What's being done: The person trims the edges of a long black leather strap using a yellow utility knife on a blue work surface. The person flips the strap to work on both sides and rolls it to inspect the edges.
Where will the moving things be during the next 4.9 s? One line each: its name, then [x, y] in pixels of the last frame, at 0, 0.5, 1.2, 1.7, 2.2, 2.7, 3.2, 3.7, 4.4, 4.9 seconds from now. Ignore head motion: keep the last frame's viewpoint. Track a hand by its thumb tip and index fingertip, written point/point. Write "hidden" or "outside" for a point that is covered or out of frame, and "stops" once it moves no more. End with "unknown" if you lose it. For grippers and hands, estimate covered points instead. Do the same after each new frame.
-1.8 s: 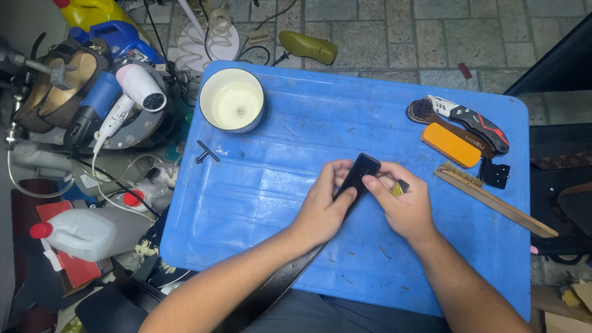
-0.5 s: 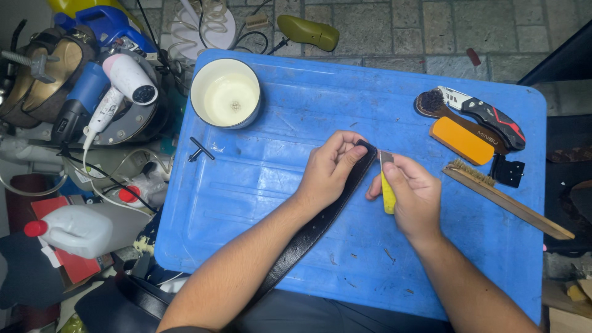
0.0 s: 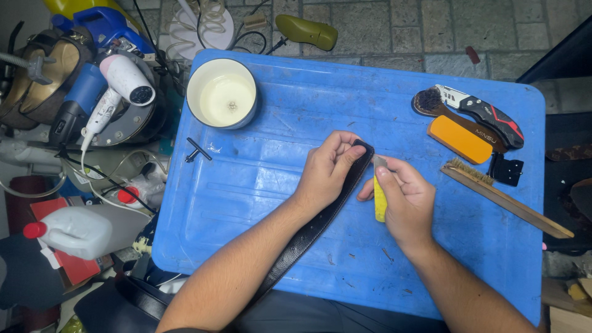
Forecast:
yellow utility knife: [380, 191] [378, 191] [374, 193] [374, 197] [370, 193] [372, 193] [374, 199] [375, 197] [390, 181] [388, 182]
left hand: [361, 148]/[360, 145] [362, 149]/[360, 146] [361, 146]/[357, 145] [362, 145]/[357, 142] [358, 141]/[357, 140] [363, 144]/[356, 140] [364, 145]/[358, 141] [356, 136]/[359, 137] [370, 174]/[365, 160] [365, 170]/[364, 165]
right hand: [381, 170]/[370, 160] [378, 168]/[371, 164] [371, 172]/[364, 167] [370, 176]/[363, 174] [371, 170]/[364, 168] [373, 168]/[365, 171] [370, 172]/[362, 178] [376, 174]/[366, 174] [381, 171]/[381, 164] [379, 169]/[379, 164]

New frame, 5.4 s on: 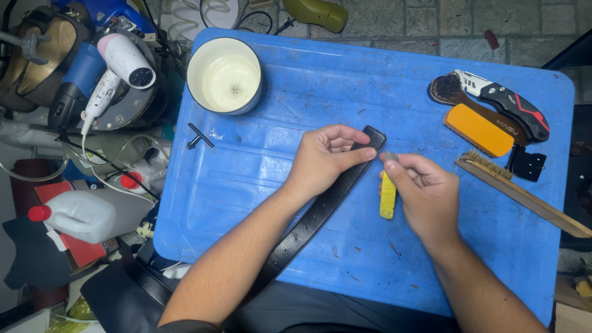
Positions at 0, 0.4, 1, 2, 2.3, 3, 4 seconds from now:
yellow utility knife: [388, 189] [384, 188] [385, 188] [384, 192] [386, 188] [405, 171] [383, 182]
left hand: [371, 154]/[367, 142] [370, 154]/[368, 143] [371, 154]/[368, 140] [366, 147]/[366, 139] [366, 146]/[368, 135] [359, 169]/[374, 136] [364, 149]/[368, 127]
right hand: [391, 165]/[385, 156] [385, 165]/[384, 157] [383, 161]/[380, 157] [376, 164]/[374, 167] [381, 161]/[378, 162] [385, 173]/[382, 158] [384, 157]/[377, 153]

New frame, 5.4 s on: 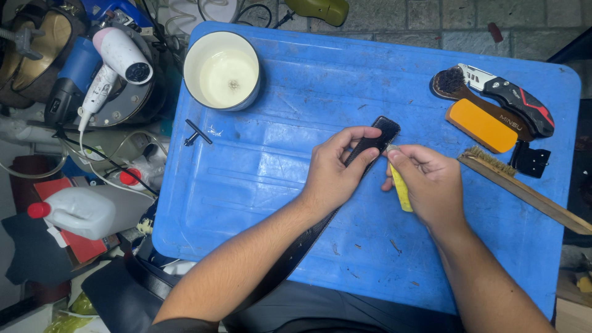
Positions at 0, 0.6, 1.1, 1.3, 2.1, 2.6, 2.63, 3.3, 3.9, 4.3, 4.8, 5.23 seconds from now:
long black leather strap: [300, 250] [298, 248] [280, 248] [274, 251] [277, 249] [276, 250] [277, 250] [256, 289] [341, 148] stops
yellow utility knife: [399, 181] [396, 179] [404, 151] [403, 167] [392, 178] [393, 183] [394, 183] [389, 173] [379, 175] stops
left hand: [375, 151]/[376, 131] [376, 149]/[377, 131] [360, 158]/[355, 159] [355, 164]/[353, 170] [355, 161]/[354, 162] [353, 160]/[352, 156] [355, 163]/[351, 156] [348, 170]/[344, 152] [342, 161]/[338, 157] stops
right hand: [390, 154]/[384, 155] [392, 153]/[384, 152] [405, 154]/[396, 145] [390, 168]/[383, 153] [376, 179]/[378, 172] [374, 180]/[375, 172] [374, 180]/[375, 173] [373, 175]/[375, 165] [362, 173]/[368, 167] [360, 173]/[364, 168] [364, 171]/[370, 167] [361, 174]/[365, 169]

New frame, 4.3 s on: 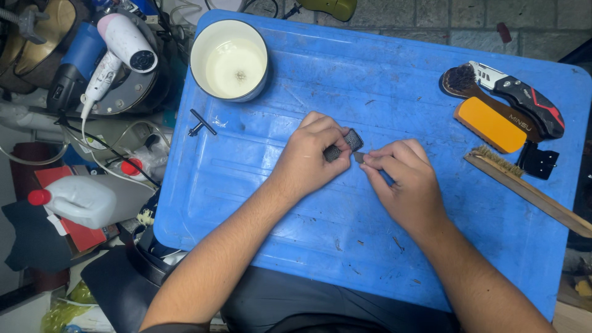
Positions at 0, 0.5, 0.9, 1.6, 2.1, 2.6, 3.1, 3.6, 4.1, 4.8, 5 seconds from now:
long black leather strap: [346, 143] [347, 143] [346, 142] [347, 143] [346, 143] [349, 141] [351, 140] [224, 223] [242, 213] [236, 215] [233, 217]
yellow utility knife: [381, 170] [385, 167] [383, 170] [384, 168] [387, 168] [381, 167] [388, 164] stops
left hand: [345, 155]/[342, 150] [346, 155]/[341, 150] [346, 153]/[341, 149] [347, 153]/[340, 148] [345, 153]/[340, 150] [347, 151]/[341, 146] [347, 151]/[342, 147] [352, 152]/[347, 147] [355, 147]/[351, 137] [355, 143]/[352, 138] [355, 141]/[352, 138]
right hand: [364, 167]/[369, 162] [369, 165]/[375, 161] [365, 168]/[370, 163] [366, 165]/[370, 160] [368, 165]/[372, 159] [365, 166]/[367, 159] [369, 162]/[373, 156] [374, 163]/[381, 156] [373, 162]/[376, 154] stops

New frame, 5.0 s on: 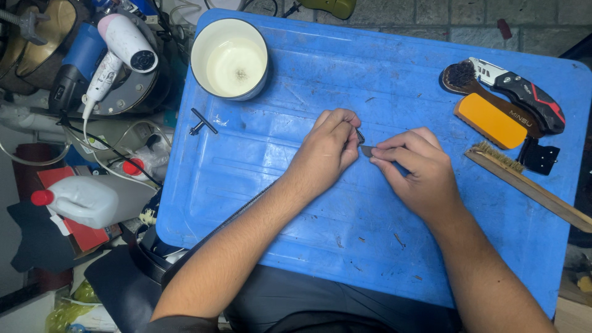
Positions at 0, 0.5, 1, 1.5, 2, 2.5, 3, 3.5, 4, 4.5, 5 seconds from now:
long black leather strap: [235, 216] [232, 218] [355, 136] [226, 224] [219, 232] [236, 222] [216, 234] [235, 224] [211, 237] [217, 234] [227, 230]
yellow utility knife: [388, 162] [388, 163] [402, 154] [395, 165] hidden hidden hidden [378, 148] hidden hidden hidden
left hand: [357, 139]/[353, 136] [355, 141]/[351, 138] [353, 140]/[351, 137] [360, 149]/[356, 143] [371, 162]/[376, 124] [369, 153]/[347, 137] [366, 152]/[346, 136] [365, 156]/[360, 149] [367, 151]/[355, 146] [368, 148]/[354, 136] [366, 152]/[349, 147]
right hand: [374, 162]/[376, 154] [371, 162]/[374, 154] [388, 157]/[392, 147] [378, 160]/[375, 154] [375, 161]/[370, 165] [374, 160]/[372, 163] [374, 162]/[374, 168] [371, 169]/[375, 169] [376, 162]/[375, 170] [372, 162]/[372, 165] [371, 166]/[368, 163]

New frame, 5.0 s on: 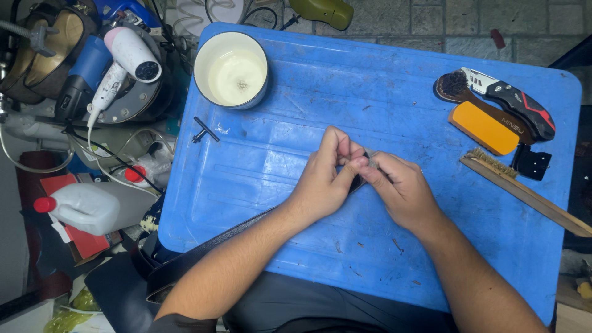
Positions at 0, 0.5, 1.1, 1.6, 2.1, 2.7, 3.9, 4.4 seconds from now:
long black leather strap: [227, 236] [227, 234] [213, 246] [229, 239] [208, 257] [243, 243] [230, 241] [230, 239]
left hand: [363, 159]/[345, 154] [373, 183]/[345, 170] [354, 174]/[348, 185] [369, 173]/[350, 189] [349, 191]/[357, 201] [269, 221]/[283, 221] [348, 200]/[349, 176] [350, 204]/[352, 177]
right hand: [367, 172]/[365, 169] [370, 176]/[361, 165] [375, 166]/[359, 170] [379, 166]/[368, 163] [393, 156]/[375, 159] [407, 146]/[388, 153] [371, 179]/[372, 157] [373, 182]/[365, 162]

